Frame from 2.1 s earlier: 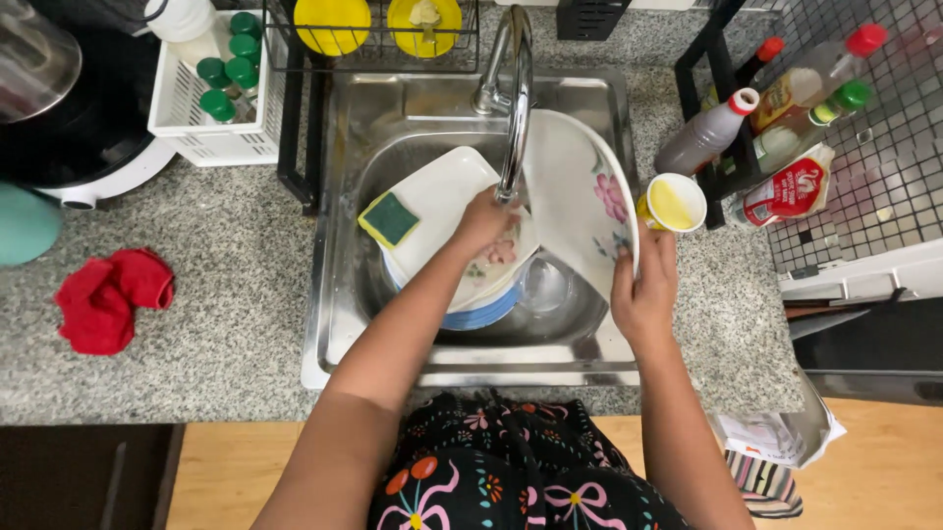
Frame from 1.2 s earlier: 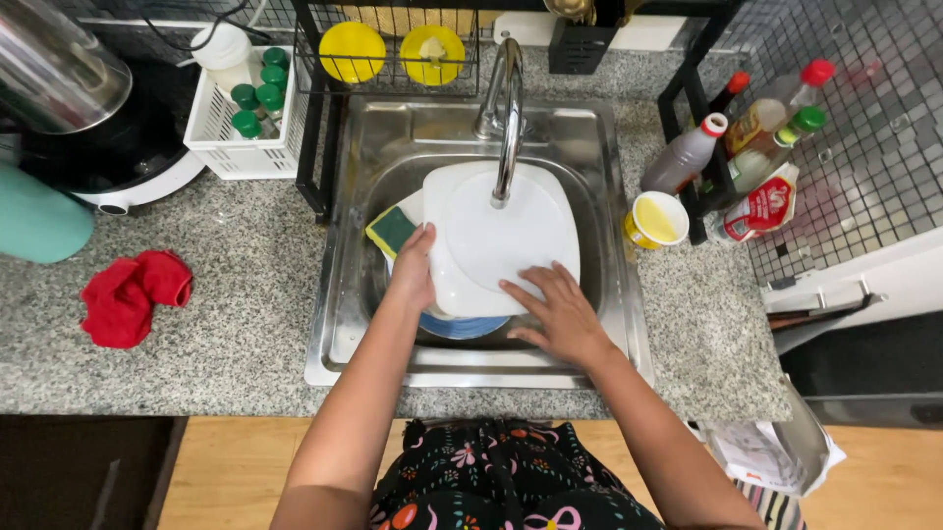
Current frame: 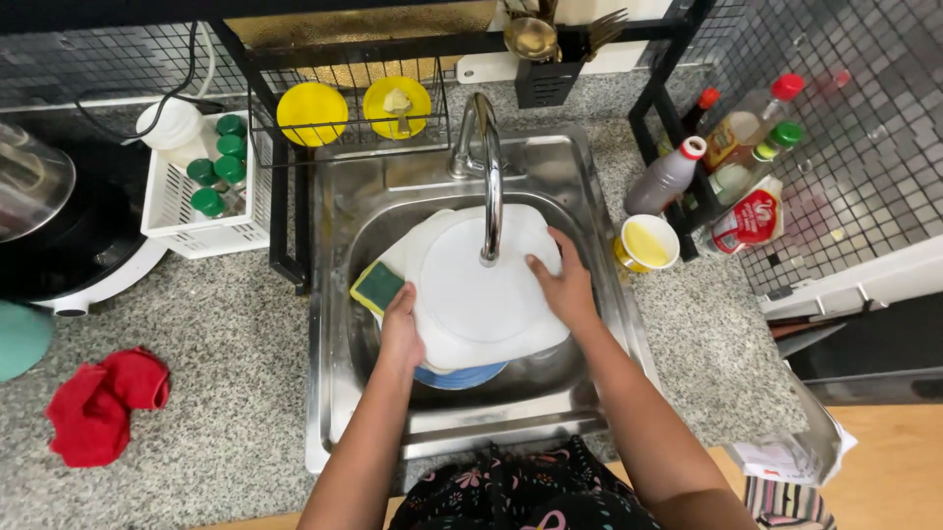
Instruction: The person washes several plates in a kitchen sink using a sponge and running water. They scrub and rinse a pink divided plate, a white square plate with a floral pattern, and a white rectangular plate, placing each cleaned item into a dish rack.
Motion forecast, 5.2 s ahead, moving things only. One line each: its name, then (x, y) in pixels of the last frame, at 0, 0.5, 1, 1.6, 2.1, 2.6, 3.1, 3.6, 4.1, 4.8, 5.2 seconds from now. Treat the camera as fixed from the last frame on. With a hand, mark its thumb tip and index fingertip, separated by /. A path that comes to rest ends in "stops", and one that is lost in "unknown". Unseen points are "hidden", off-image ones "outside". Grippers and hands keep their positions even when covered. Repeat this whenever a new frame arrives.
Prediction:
large white floral plate: (486, 287) (491, 299) (442, 342) (518, 377) (622, 339) (672, 349) (670, 340) (885, 413) outside outside outside
left hand: (410, 283)/(426, 274) (420, 270)/(437, 275) (395, 294)/(408, 296) (405, 333)/(421, 332) (504, 386)/(501, 332) (585, 396)/(588, 331) (643, 404)/(651, 321) (833, 383)/(928, 332) outside outside outside
right hand: (530, 256)/(551, 226) (570, 282)/(566, 282) (506, 409)/(496, 348) (607, 412)/(581, 377) (658, 394)/(648, 368) (684, 412)/(682, 385) (686, 409)/(676, 393) (839, 414)/(938, 413) outside outside outside

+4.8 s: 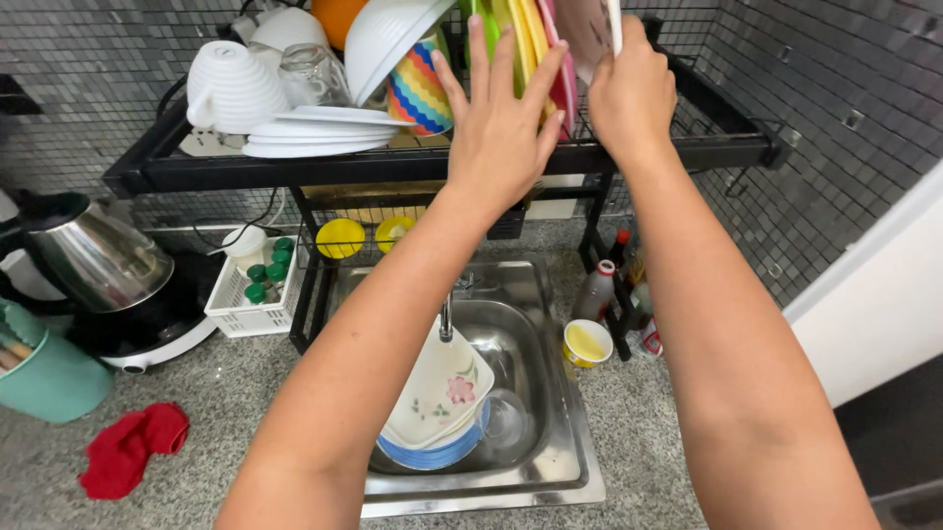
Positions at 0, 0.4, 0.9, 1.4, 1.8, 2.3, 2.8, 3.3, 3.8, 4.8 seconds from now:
large white floral plate: (592, 29) (587, 43) (582, 58) (552, 24) hidden hidden hidden hidden hidden hidden
white square floral plate: (439, 383) (439, 383) (439, 383) (439, 383) (439, 383) (439, 383) (418, 363) (417, 358) (418, 363) (428, 367)
green and yellow sponge: (368, 362) (368, 362) (368, 362) (368, 362) (368, 362) (368, 362) (368, 362) (368, 362) (368, 362) (417, 362)
left hand: (557, 114)/(560, 38) (549, 113)/(552, 47) (554, 107)/(549, 27) (540, 137)/(521, 60) (459, 256)/(461, 207) (393, 419)/(393, 388) (418, 437)/(419, 408) (404, 411)/(398, 389) (386, 405)/(358, 387) (386, 405)/(380, 397)
right hand: (611, 50)/(616, 29) (572, 82)/(567, 60) (557, 130)/(575, 25) (546, 141)/(590, 53) (473, 256)/(475, 218) (443, 424)/(423, 403) (454, 417)/(448, 408) (433, 406)/(437, 404) (400, 375)/(407, 345) (404, 355)/(417, 348)

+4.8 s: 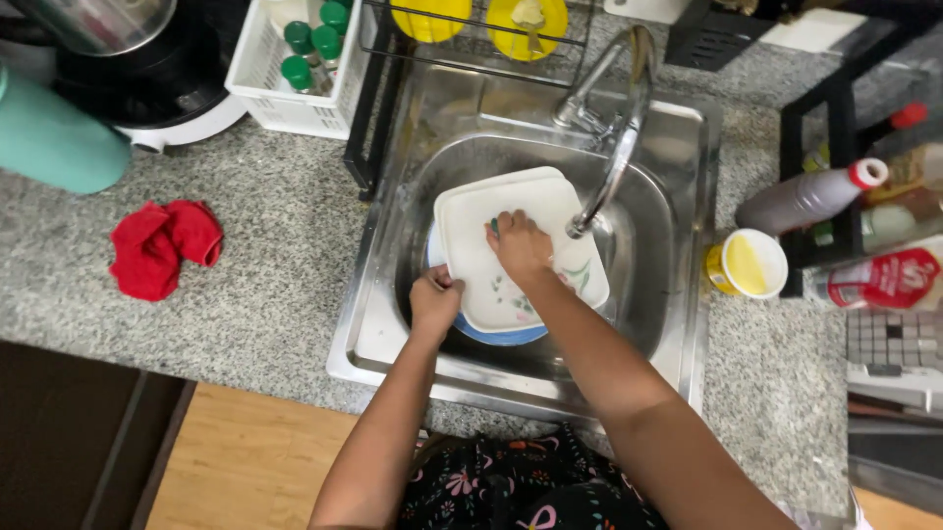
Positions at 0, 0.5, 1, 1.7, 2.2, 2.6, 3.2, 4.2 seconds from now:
white square floral plate: (516, 247) (503, 248) (510, 250) (503, 256) (495, 243) stops
green and yellow sponge: (500, 228) (545, 236) (602, 245) (481, 275) (401, 123) outside (405, 10) (405, 10)
round yellow sponge: (746, 265) (746, 265) (746, 265) (746, 265) (746, 265) (746, 265) (746, 265) (719, 231)
left hand: (460, 284)/(452, 271) (452, 276)/(436, 253) (454, 276)/(445, 235) (445, 269)/(445, 253) (396, 170)/(403, 151) (356, 69)/outside (499, 235)/(512, 198) (702, 273)/(722, 239)
right hand: (490, 227)/(508, 222) (529, 249)/(541, 257) (597, 253)/(619, 250) (475, 305)/(483, 266) (395, 163)/(398, 147) outside (530, 214)/(528, 195) (749, 256)/(755, 255)

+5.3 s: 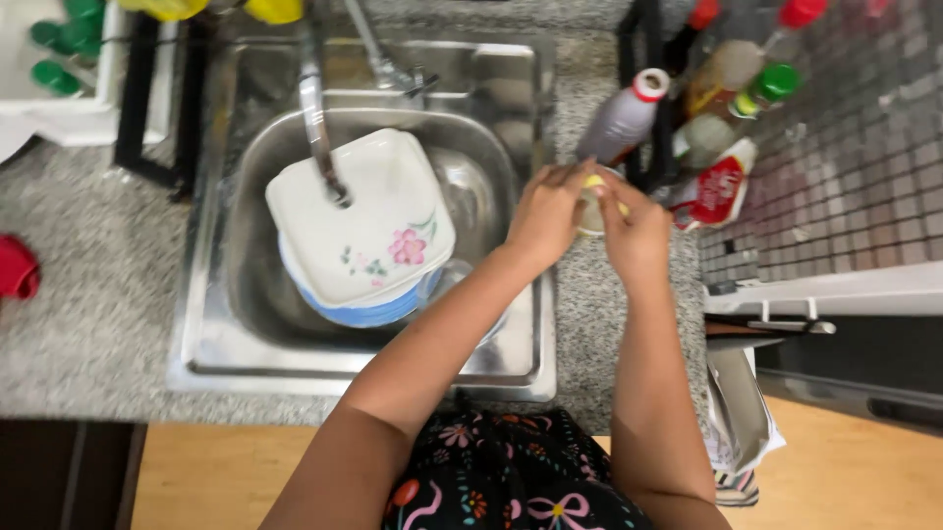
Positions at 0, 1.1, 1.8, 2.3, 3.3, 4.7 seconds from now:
white square floral plate: (361, 218) (380, 223) (299, 241) (330, 255) (299, 221) (385, 229)
round yellow sponge: (598, 188) (402, 275) (348, 194) (268, 201) (276, 256) (463, 250)
left hand: (579, 202)/(590, 169) (328, 265)/(312, 256) (239, 304)/(235, 241) (245, 313)/(248, 255) (229, 268)/(231, 242) (305, 240)/(319, 233)
right hand: (598, 192)/(599, 177) (408, 270)/(403, 264) (334, 232)/(331, 198) (275, 219)/(276, 200) (292, 275)/(282, 262) (441, 245)/(443, 236)

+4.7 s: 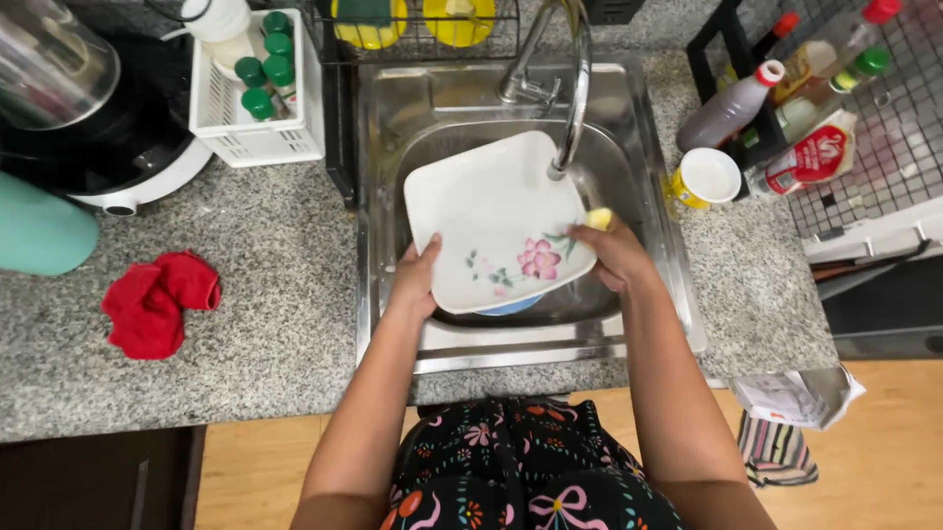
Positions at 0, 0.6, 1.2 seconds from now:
white square floral plate: (498, 224) (638, 156) (552, 201)
round yellow sponge: (597, 222) (659, 184) (598, 207)
left hand: (438, 238)/(440, 234) (607, 149)/(602, 144) (523, 185)/(523, 171)
right hand: (578, 221)/(572, 215) (646, 190)/(674, 168) (577, 216)/(586, 190)

